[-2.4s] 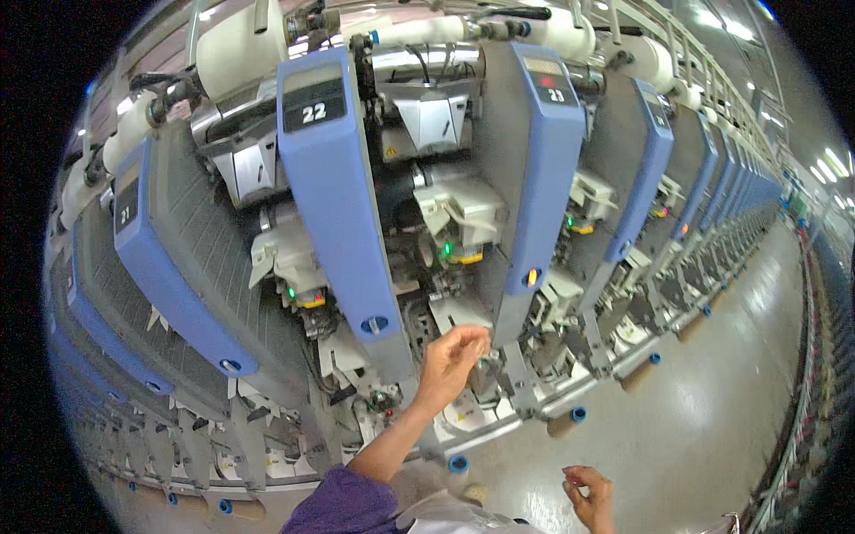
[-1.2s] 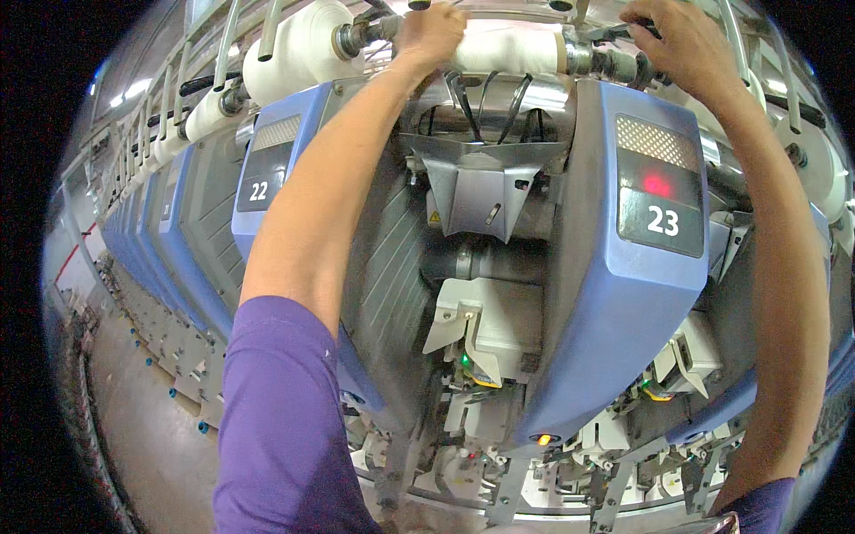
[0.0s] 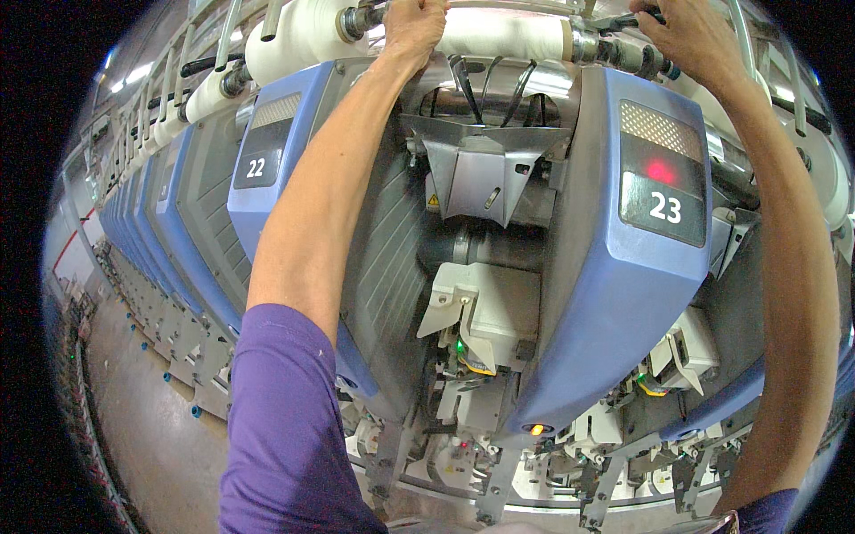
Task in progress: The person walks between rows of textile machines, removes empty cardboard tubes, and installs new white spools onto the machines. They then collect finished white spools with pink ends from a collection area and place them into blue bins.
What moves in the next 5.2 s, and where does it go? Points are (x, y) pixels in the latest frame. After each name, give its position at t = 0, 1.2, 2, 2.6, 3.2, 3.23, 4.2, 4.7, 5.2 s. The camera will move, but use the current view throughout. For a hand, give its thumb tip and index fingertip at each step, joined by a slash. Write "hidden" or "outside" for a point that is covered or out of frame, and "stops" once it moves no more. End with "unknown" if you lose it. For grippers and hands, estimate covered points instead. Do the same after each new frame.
left hand: outside/(441, 14) (445, 1)/(437, 8) (455, 5)/(459, 13) (478, 7)/(462, 9) outside/(439, 5) outside/(436, 2) outside/(476, 10) (475, 12)/(485, 37) (431, 422)/(435, 423)

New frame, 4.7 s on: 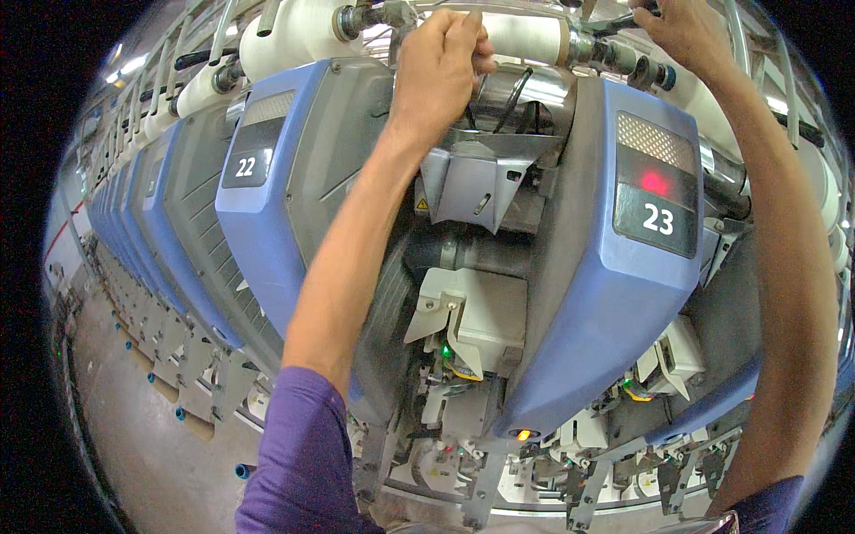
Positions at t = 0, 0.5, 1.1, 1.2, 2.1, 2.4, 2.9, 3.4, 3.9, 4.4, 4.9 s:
thin white yarn spool with blue tip: (514, 37) (494, 38) (494, 38) (494, 38) hidden hidden hidden hidden hidden hidden hidden
cardboard cone with blue tip: hidden hidden (701, 524) (701, 524) (701, 524) (701, 524) (704, 524) outside outside (652, 439) (681, 526)
cardboard cone with blue tip: hidden hidden hidden hidden hidden hidden hidden outside outside (659, 528) (702, 526)
left hand: (475, 16)/(483, 42) (420, 429)/(424, 429) (432, 519)/(432, 508) (429, 511)/(428, 505) (486, 395)/(480, 389) (644, 500)/(647, 489) (704, 532)/(717, 524) outside outside (662, 446)/(663, 418) (691, 533)/(692, 510)
right hand: (649, 14)/(647, 14) (642, 16)/(642, 6) (441, 428)/(447, 393) (501, 478)/(482, 465) outside outside outside outside (757, 519)/(747, 512) (680, 520)/(665, 519) (712, 496)/(705, 495)

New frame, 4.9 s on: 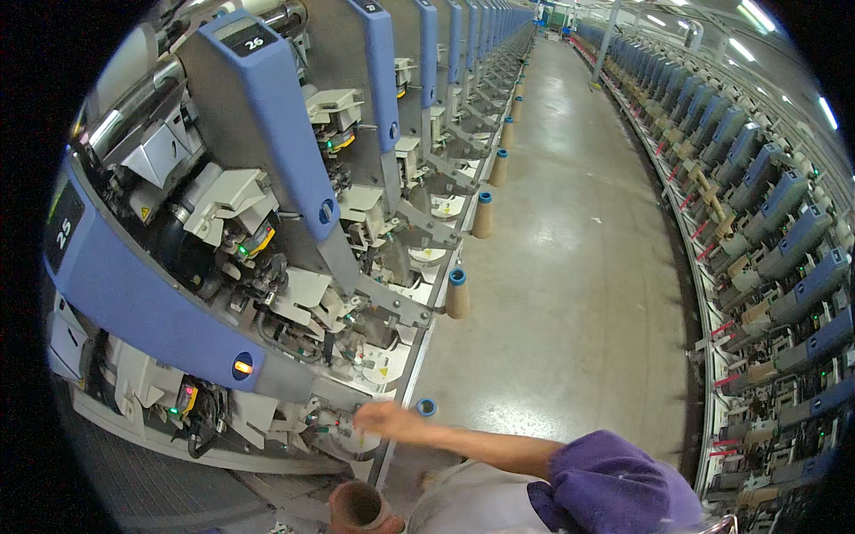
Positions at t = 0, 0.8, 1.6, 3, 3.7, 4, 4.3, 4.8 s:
cardboard cone with blue tip: (361, 511) (325, 458) hidden hidden hidden hidden hidden hidden
left hand: (383, 500)/(359, 468) (334, 460)/(297, 431) unknown
right hand: (358, 426)/(357, 423) (336, 521)/(332, 513) (203, 212)/(163, 196) unknown

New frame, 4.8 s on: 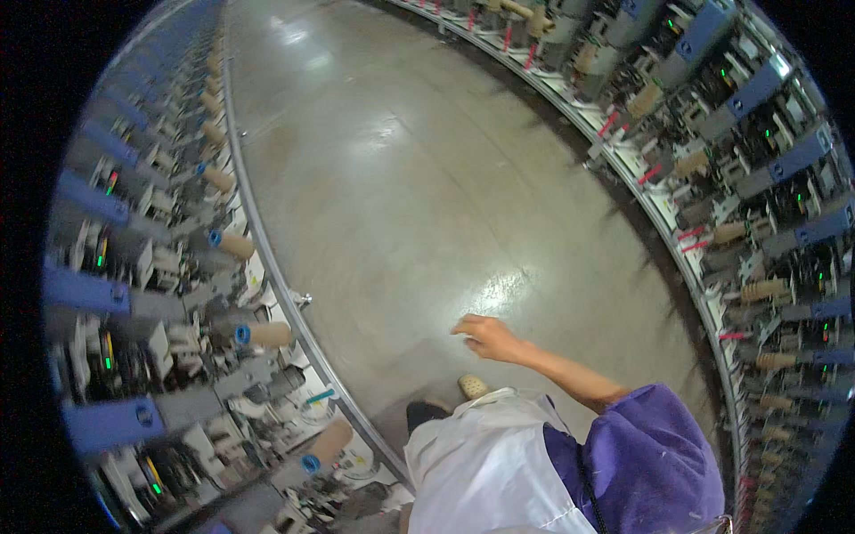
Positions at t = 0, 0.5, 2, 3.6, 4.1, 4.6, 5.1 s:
left hand: (290, 517)/(287, 523) (211, 186)/(208, 182) (275, 99)/(276, 102) (251, 15)/(252, 16) (246, 40)/(246, 42) (245, 11)/(245, 12) (239, 25)/(240, 27)
right hand: (468, 342)/(455, 333) (472, 264)/(471, 259) (361, 55)/(364, 57) (306, 11)/(309, 13) outside/(280, 1) (289, 3)/(289, 3) outside

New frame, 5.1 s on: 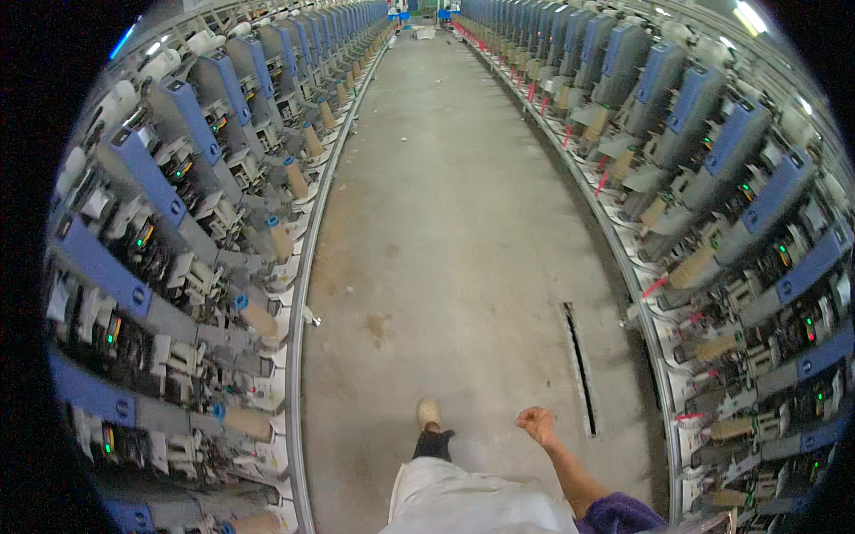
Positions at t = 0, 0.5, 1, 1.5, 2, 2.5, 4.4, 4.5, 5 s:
cardboard cone with green tip: hidden hidden hidden (523, 62) (523, 62) (523, 62) (536, 49) (526, 47) (526, 36)
left hand: (376, 508)/(376, 509) (390, 211)/(390, 210) (375, 252)/(375, 259) (432, 107)/(430, 109) (422, 123)/(422, 125) (488, 60)/(487, 64) (534, 46)/(540, 51) (523, 43)/(530, 50) (521, 35)/(530, 36)
right hand: (517, 426)/(520, 422) (540, 357)/(543, 363) (495, 185)/(497, 185) (510, 179)/(511, 183) (501, 95)/(502, 97) (524, 67)/(532, 65) (521, 79)/(523, 86) (528, 74)/(528, 80) (543, 38)/(542, 40)

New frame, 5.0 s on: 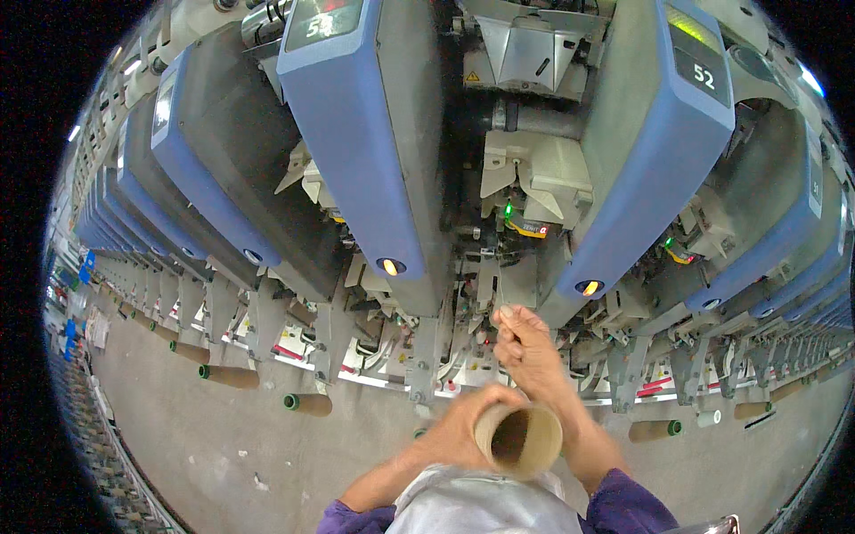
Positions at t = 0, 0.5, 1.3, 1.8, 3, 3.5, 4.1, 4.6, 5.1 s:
cardboard cone with green tip: (514, 435) (469, 326) (563, 52) outside outside outside stops
left hand: (520, 467)/(524, 406) (512, 402)/(519, 317) (612, 117)/(572, 42) outside outside (234, 105)/(238, 94) outside outside (261, 121)/(274, 132)
right hand: (506, 307)/(497, 311) (551, 381)/(546, 374) (743, 79)/(744, 56) unknown

